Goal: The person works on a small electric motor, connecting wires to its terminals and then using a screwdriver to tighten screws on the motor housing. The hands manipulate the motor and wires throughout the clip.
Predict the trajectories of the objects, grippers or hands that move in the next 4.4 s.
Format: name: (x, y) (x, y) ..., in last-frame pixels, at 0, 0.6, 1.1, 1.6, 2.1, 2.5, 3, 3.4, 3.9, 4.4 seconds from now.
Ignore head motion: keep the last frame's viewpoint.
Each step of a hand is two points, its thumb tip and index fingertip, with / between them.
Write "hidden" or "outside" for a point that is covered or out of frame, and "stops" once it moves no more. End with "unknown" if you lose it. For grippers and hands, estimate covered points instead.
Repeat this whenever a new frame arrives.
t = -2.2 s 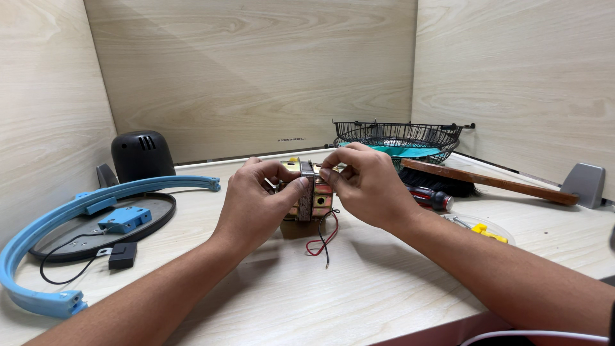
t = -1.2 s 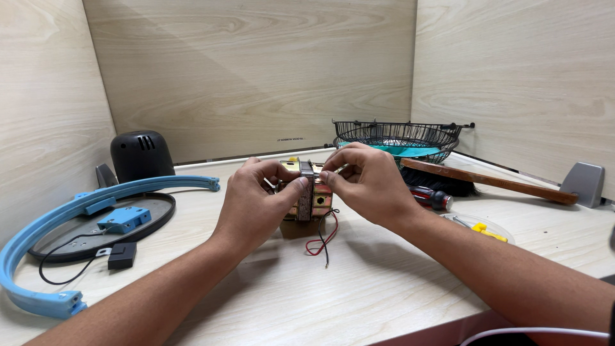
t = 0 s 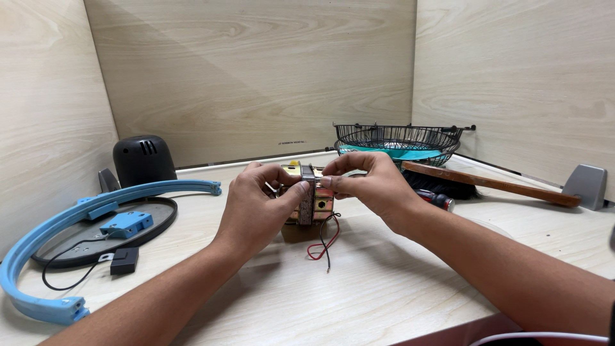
left hand: (307, 187)/(295, 192) (306, 187)/(295, 191) (296, 182)/(296, 184) (299, 176)/(293, 179) (296, 176)/(292, 176) (297, 174)/(292, 175) (297, 175)/(296, 176) (296, 175)/(293, 174) stops

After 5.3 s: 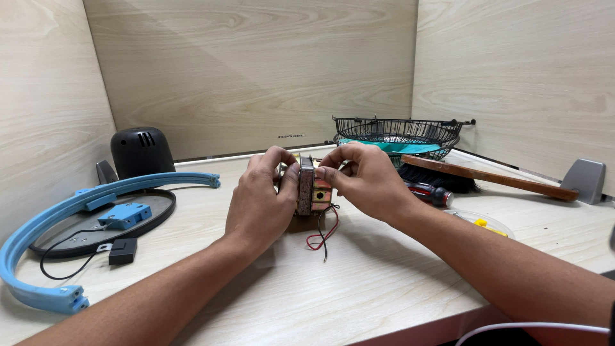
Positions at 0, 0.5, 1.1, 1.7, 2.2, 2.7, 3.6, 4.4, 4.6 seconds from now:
left hand: (297, 167)/(292, 170) (296, 169)/(291, 171) (298, 165)/(290, 172) (297, 168)/(294, 167) (301, 170)/(300, 171) (300, 169)/(300, 170) (300, 166)/(295, 165) (301, 167)/(287, 156) (295, 159)/(288, 157)

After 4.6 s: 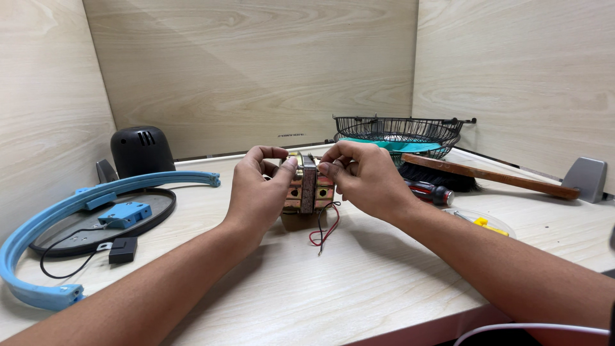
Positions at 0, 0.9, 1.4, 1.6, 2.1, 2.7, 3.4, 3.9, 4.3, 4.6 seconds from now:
left hand: (295, 158)/(289, 156) (298, 170)/(291, 158) (299, 159)/(291, 161) (301, 167)/(292, 158) (296, 159)/(292, 161) (302, 166)/(294, 159) (302, 165)/(295, 161) (300, 169)/(294, 162) (302, 160)/(294, 162) (299, 167)/(293, 159)

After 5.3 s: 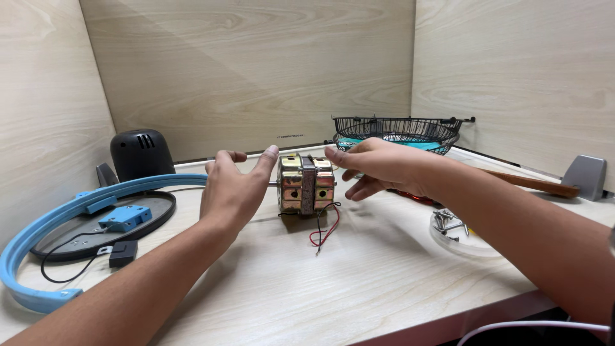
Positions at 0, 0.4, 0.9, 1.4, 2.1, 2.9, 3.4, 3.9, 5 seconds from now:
left hand: (277, 144)/(241, 157) (280, 162)/(280, 183) (288, 200)/(289, 184) (304, 199)/(279, 185) (299, 177)/(289, 172) (298, 174)/(290, 170) (298, 172)/(289, 170) (331, 213)/(326, 194) (321, 185)/(313, 209)
right hand: (328, 148)/(345, 169) (317, 167)/(322, 188) (330, 207)/(325, 183) (360, 186)/(364, 176) (451, 217)/(447, 213) (459, 210)/(465, 209) (443, 220)/(440, 212) (348, 189)/(340, 186) (339, 195)/(332, 190)

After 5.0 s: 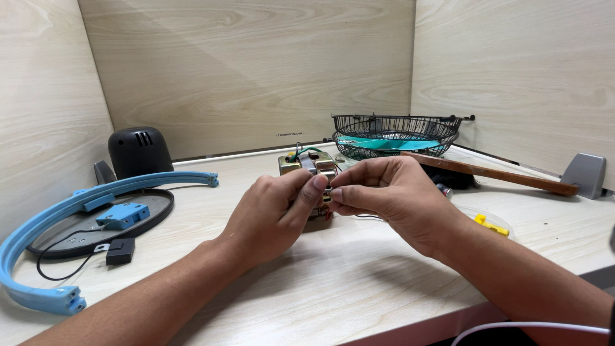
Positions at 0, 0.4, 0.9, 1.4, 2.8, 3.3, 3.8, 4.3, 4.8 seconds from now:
long silver bolt: (328, 188) (328, 189) (331, 190) hidden (329, 193) (328, 192) (363, 194) hidden hidden
left hand: (321, 182)/(313, 207) (323, 184)/(313, 210) (324, 186)/(319, 202) (327, 187)/(322, 195) (328, 183)/(324, 216) (325, 184)/(319, 209) (336, 193)/(335, 205) (333, 203)/(330, 213) (332, 203)/(329, 212)
right hand: (339, 192)/(332, 187) (339, 192)/(332, 187) (339, 191)/(333, 187) (340, 191)/(337, 188) (339, 196)/(333, 191) (339, 198)/(333, 195) (374, 194)/(374, 188) (458, 218)/(454, 214) (448, 231)/(449, 226)

